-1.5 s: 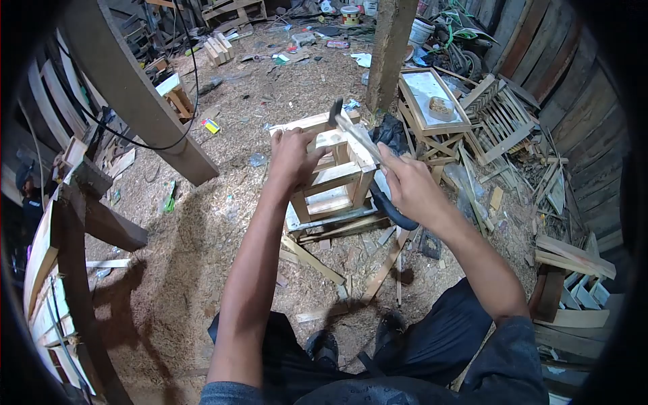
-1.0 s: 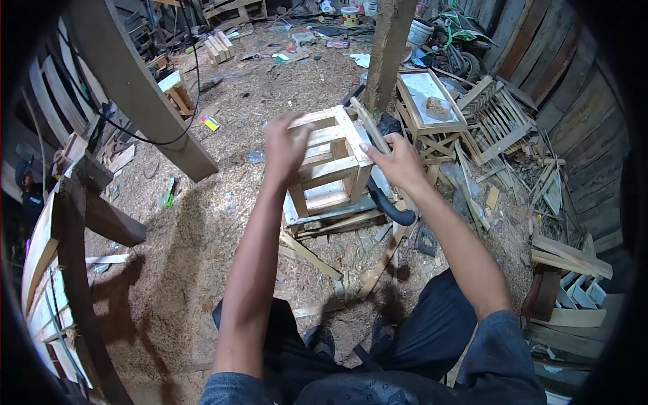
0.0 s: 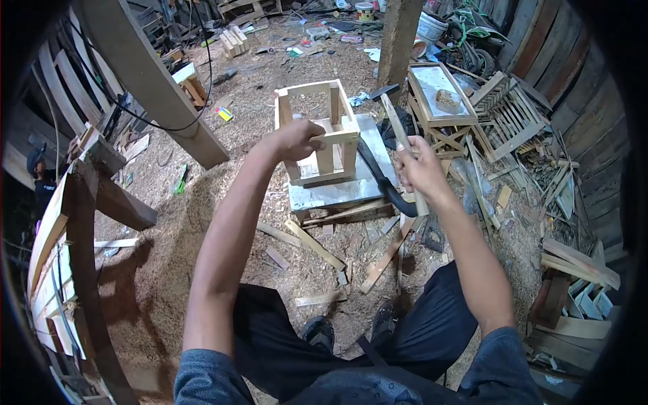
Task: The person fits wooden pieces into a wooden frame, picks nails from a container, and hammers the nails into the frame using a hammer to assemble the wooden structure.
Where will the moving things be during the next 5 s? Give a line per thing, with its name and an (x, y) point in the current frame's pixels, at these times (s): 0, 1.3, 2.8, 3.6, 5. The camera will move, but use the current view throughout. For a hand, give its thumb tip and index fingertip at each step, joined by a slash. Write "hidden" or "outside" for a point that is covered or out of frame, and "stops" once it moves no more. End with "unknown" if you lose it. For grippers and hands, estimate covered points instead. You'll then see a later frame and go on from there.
small slatted wooden frame: (317, 130) (315, 137) (317, 140) (327, 159) (334, 135)
wooden-handled hammer: (401, 142) (358, 126) (395, 139) (378, 196) (395, 186)
left hand: (324, 147)/(318, 142) (318, 155)/(312, 142) (317, 183)/(312, 183) (307, 205)/(320, 191) (328, 185)/(328, 173)
right hand: (397, 149)/(398, 146) (360, 162)/(369, 160) (402, 150)/(390, 157) (393, 215)/(388, 199) (407, 205)/(406, 197)

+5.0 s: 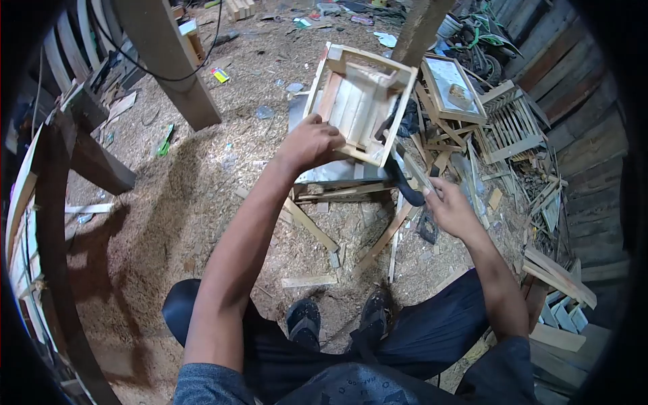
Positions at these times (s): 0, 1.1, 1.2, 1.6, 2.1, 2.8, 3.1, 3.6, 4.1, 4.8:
small slatted wooden frame: (356, 104) (359, 109) (352, 105) (341, 107) stops
wooden-handled hammer: (413, 169) (405, 80) (400, 76) (387, 79) (384, 82) (363, 73) (343, 83) (336, 86) (330, 86) (325, 86)
left hand: (342, 157)/(343, 145) (327, 91)/(331, 101) (321, 90)/(326, 100) (327, 92)/(313, 70) (334, 125)/(336, 112) (336, 125)/(336, 112) (337, 127)/(333, 112) (337, 126)/(332, 113) (336, 128)/(330, 116) (341, 127)/(333, 114)
right hand: (425, 190)/(422, 182) (400, 107)/(412, 105) (396, 106)/(407, 103) (385, 102)/(394, 100) (373, 112)/(392, 103) (367, 114)/(380, 99) (363, 123)/(368, 105) (360, 124)/(365, 104) (360, 129)/(364, 106) (362, 121)/(363, 104)

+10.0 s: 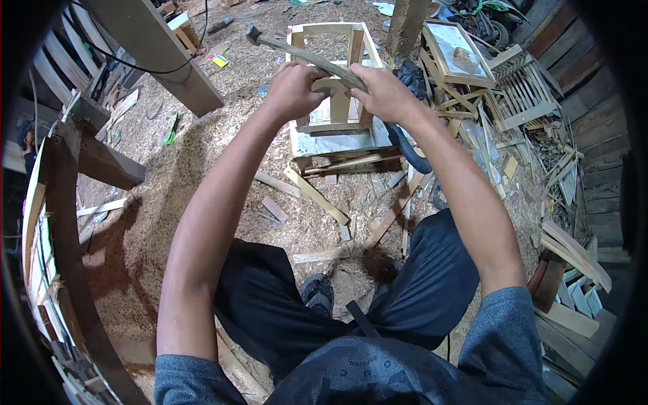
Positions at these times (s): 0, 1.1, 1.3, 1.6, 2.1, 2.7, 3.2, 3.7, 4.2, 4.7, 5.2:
small slatted wooden frame: (331, 78) (331, 77) (330, 77) (326, 77) (330, 62) (344, 69) (334, 73) (325, 67) (316, 69) (322, 72) (331, 73)
wooden-handled hammer: (313, 60) (313, 61) (315, 60) (370, 39) (408, 31) (421, 44) (410, 40) (393, 43) (387, 40) (401, 44) (385, 30)
left hand: (333, 94)/(327, 82) (333, 97)/(325, 77) (333, 96)/(321, 81) (330, 84)/(318, 74) (300, 38)/(289, 50) (305, 50)/(314, 59) (278, 47)/(306, 57) (285, 28)/(293, 37) (336, 75)/(336, 69) (316, 81)/(308, 67) (318, 85)/(317, 72)
right hand: (350, 90)/(350, 77) (354, 91)/(349, 77) (353, 92)/(349, 78) (379, 70)/(386, 52) (402, 63)/(405, 67) (396, 62)/(412, 61) (384, 60)/(398, 59) (368, 72)/(384, 68) (370, 66)/(386, 71) (369, 59)/(384, 69) (391, 59)/(398, 66)

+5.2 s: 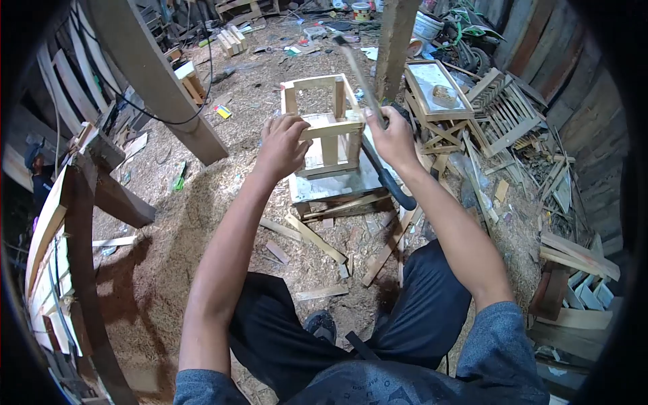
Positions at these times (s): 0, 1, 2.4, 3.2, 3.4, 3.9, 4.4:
wooden-handled hammer: (363, 84) (433, 183) (439, 193) stops
left hand: (309, 140)/(307, 128) (438, 152)/(437, 150) (428, 98)/(426, 91) (438, 82)/(438, 80) (443, 80)/(441, 77) (435, 80)/(434, 75) (425, 148)/(422, 143)
right hand: (367, 112)/(375, 117) (443, 193)/(445, 191) (442, 95)/(439, 92) (443, 82)/(441, 82) (446, 78)/(443, 77) (448, 80)/(442, 79) (433, 153)/(432, 152)

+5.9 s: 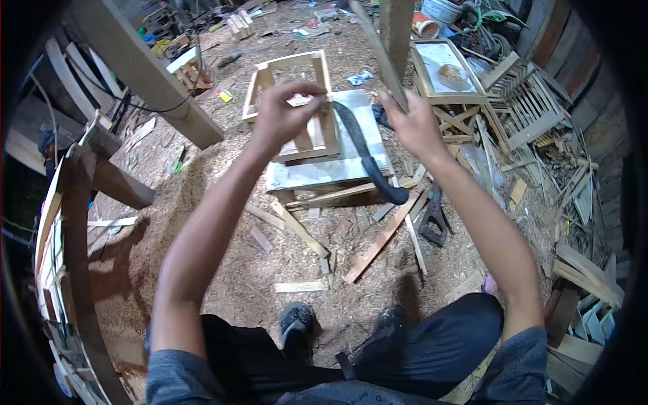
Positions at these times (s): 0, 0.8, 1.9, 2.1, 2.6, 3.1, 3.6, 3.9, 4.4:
wooden-handled hammer: (383, 59) (321, 59) (301, 58) (299, 59) (308, 55) (321, 44) (442, 53) (462, 59) (460, 60)
left hand: (323, 101)/(323, 91) (287, 113)/(287, 106) (289, 115)/(291, 103) (288, 112)/(289, 104) (286, 102)/(285, 102) (306, 84)/(304, 76) (418, 67)/(416, 64) (441, 72)/(437, 71) (438, 70)/(435, 72)
right hand: (380, 94)/(385, 109) (314, 89)/(327, 88) (299, 94)/(310, 95) (296, 96)/(306, 96) (296, 87)/(303, 98) (305, 74)/(311, 77) (438, 71)/(442, 79) (458, 72)/(466, 78) (465, 81)/(469, 77)

